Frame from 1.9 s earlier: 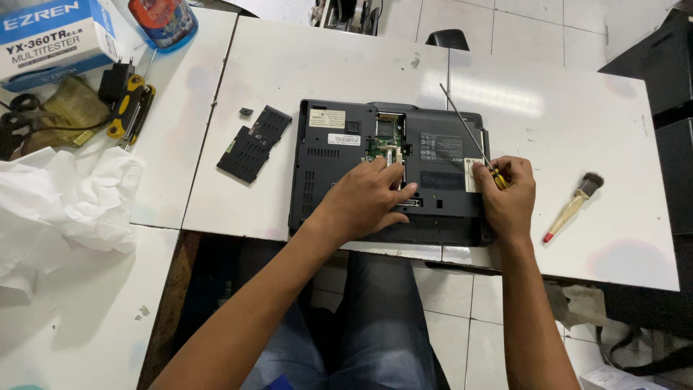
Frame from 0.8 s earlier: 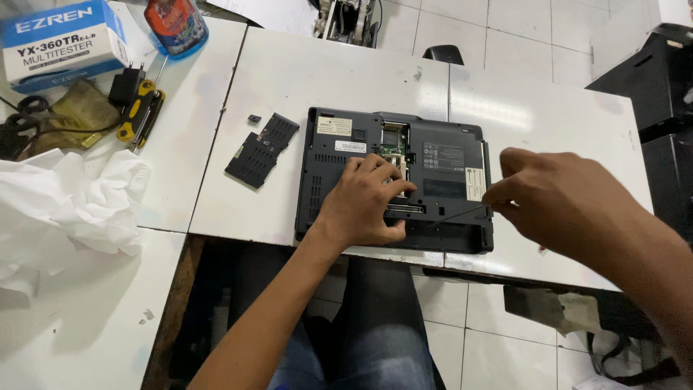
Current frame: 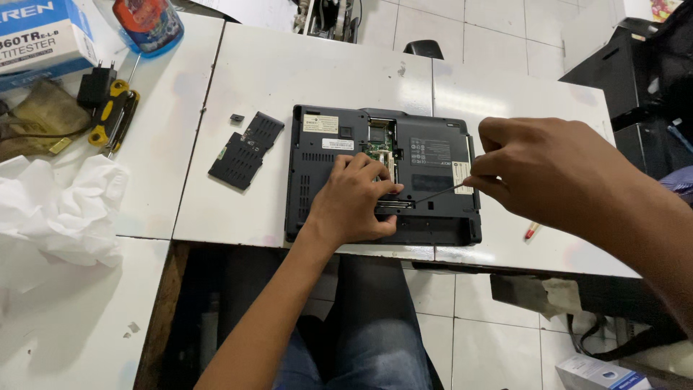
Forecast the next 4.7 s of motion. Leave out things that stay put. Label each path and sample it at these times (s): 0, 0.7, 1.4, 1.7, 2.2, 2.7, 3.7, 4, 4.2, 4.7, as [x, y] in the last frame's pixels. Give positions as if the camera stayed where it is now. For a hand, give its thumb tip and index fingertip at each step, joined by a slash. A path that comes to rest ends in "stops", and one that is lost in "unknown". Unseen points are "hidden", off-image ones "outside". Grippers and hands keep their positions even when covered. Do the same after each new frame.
long screwdriver with yellow-black handle: [457, 186] [430, 198] [430, 190] [430, 199] [421, 172] [414, 199] [434, 193] [414, 196] [422, 185] [452, 180]
left hand: [394, 216]/[399, 192] [392, 217]/[397, 191] [396, 218]/[404, 191] [386, 197]/[400, 181] [387, 196]/[387, 190] [383, 195]/[384, 190] [364, 166]/[377, 169] [398, 216]/[391, 195] [390, 221]/[390, 187] [390, 221]/[391, 192]
right hand: [475, 182]/[499, 190] [434, 189]/[478, 204] [430, 174]/[452, 163] [420, 191]/[441, 163] [424, 168]/[427, 170] [426, 183]/[440, 173] [447, 186]/[450, 172] [418, 183]/[395, 151] [429, 165]/[431, 140] [459, 184]/[458, 183]

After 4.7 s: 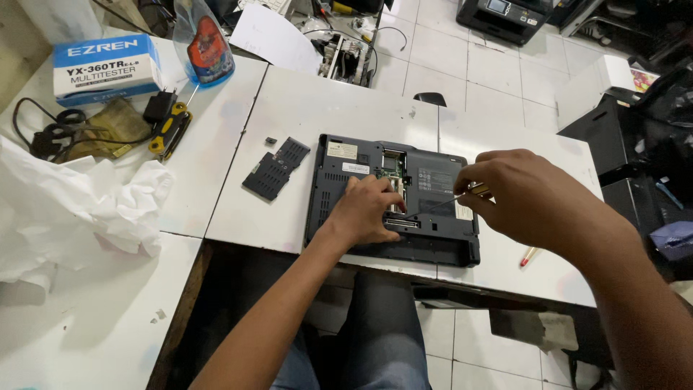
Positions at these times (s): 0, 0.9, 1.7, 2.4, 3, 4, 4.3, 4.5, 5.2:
long screwdriver with yellow-black handle: [455, 198] [456, 206] [435, 198] [432, 189] [396, 194] [440, 185] [437, 188] [441, 191] [468, 193]
left hand: [398, 240]/[400, 214] [386, 202]/[398, 212] [367, 184]/[392, 186] [365, 183]/[391, 184] [362, 169]/[387, 169] [381, 229]/[380, 218] [374, 221]/[376, 211] [372, 222]/[375, 213] [386, 233]/[393, 201]
right hand: [460, 200]/[459, 202] [468, 214]/[456, 207] [454, 200]/[439, 197] [447, 188]/[435, 187] [401, 181]/[404, 188] [448, 187]/[451, 176] [447, 185]/[450, 174] [448, 190]/[452, 184] [480, 189]/[486, 190]

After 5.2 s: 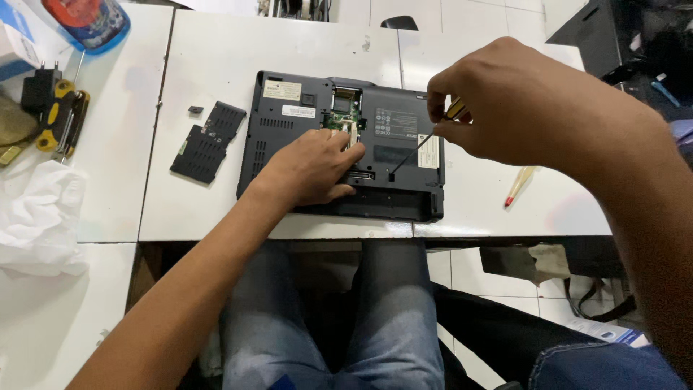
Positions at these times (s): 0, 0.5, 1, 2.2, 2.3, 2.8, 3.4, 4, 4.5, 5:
long screwdriver with yellow-black handle: [429, 135] [493, 146] [475, 157] [492, 158] [491, 160] [492, 163] [534, 119] [541, 134] [528, 150] [537, 134]
right hand: [443, 128]/[451, 128] [508, 138]/[506, 144] [470, 134]/[520, 154] [503, 159]/[498, 163] [500, 175]/[492, 157] [499, 154]/[531, 161] [550, 114]/[560, 107] [560, 136]/[557, 133] [542, 153]/[543, 155] [555, 135]/[567, 147]

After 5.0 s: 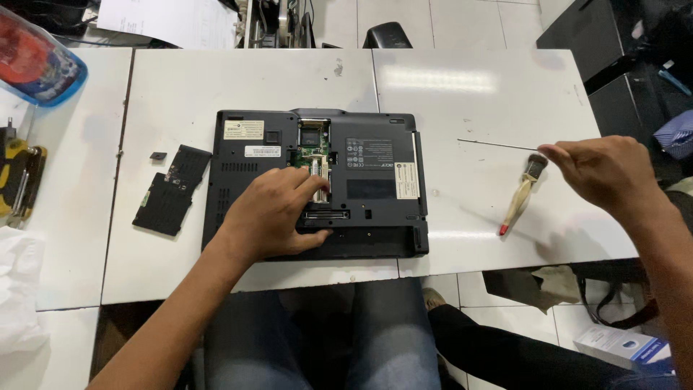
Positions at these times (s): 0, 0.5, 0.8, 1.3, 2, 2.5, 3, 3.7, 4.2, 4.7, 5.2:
long screwdriver with yellow-black handle: [528, 148] [514, 150] [495, 143] [445, 103] [473, 107] [458, 100] [459, 97] [461, 106] [461, 108] [458, 105] [451, 111]
silver optical drive with black bezel: [420, 170] [420, 170] [420, 170] [413, 163] [424, 163] [412, 160] stops
left hand: [326, 233]/[323, 194] [329, 232]/[335, 175] [328, 230]/[334, 173] [325, 231]/[332, 172] [324, 230]/[331, 173] [323, 229]/[329, 170] stops
right hand: [547, 150]/[562, 161] [531, 151]/[539, 151] [509, 145]/[539, 165] [412, 157]/[432, 146] [428, 148]/[456, 138] [410, 142]/[444, 137] [405, 146]/[439, 141] [408, 140]/[439, 146] [411, 141]/[440, 151] [410, 142]/[442, 151] [413, 145]/[433, 160]

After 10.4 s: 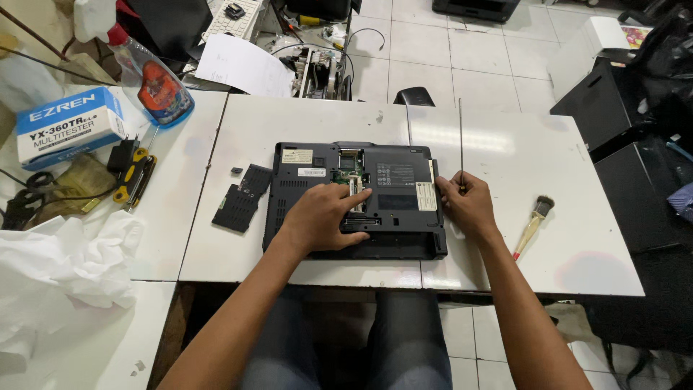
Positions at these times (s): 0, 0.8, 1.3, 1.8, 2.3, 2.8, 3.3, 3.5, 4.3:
long screwdriver with yellow-black handle: [461, 156] [479, 159] [479, 157] [473, 159] [477, 160] [476, 157] [503, 132] [493, 112] [485, 73]
black laptop: [354, 199] [355, 200] [354, 201] [355, 200] [356, 199] [356, 193] [358, 184] [360, 183] [353, 158]
left hand: [365, 237]/[369, 192] [365, 237]/[371, 193] [362, 239]/[371, 193] [388, 239]/[397, 183] [388, 233]/[398, 186] [393, 222]/[398, 185] [407, 177]/[393, 164] [405, 165]/[391, 151] [294, 140]/[286, 114]
right hand: [439, 180]/[451, 196] [435, 186]/[461, 201] [436, 187]/[462, 199] [435, 190]/[460, 202] [440, 183]/[464, 200] [450, 177]/[457, 196] [427, 176]/[465, 168] [433, 163]/[465, 160] [439, 131]/[468, 125]

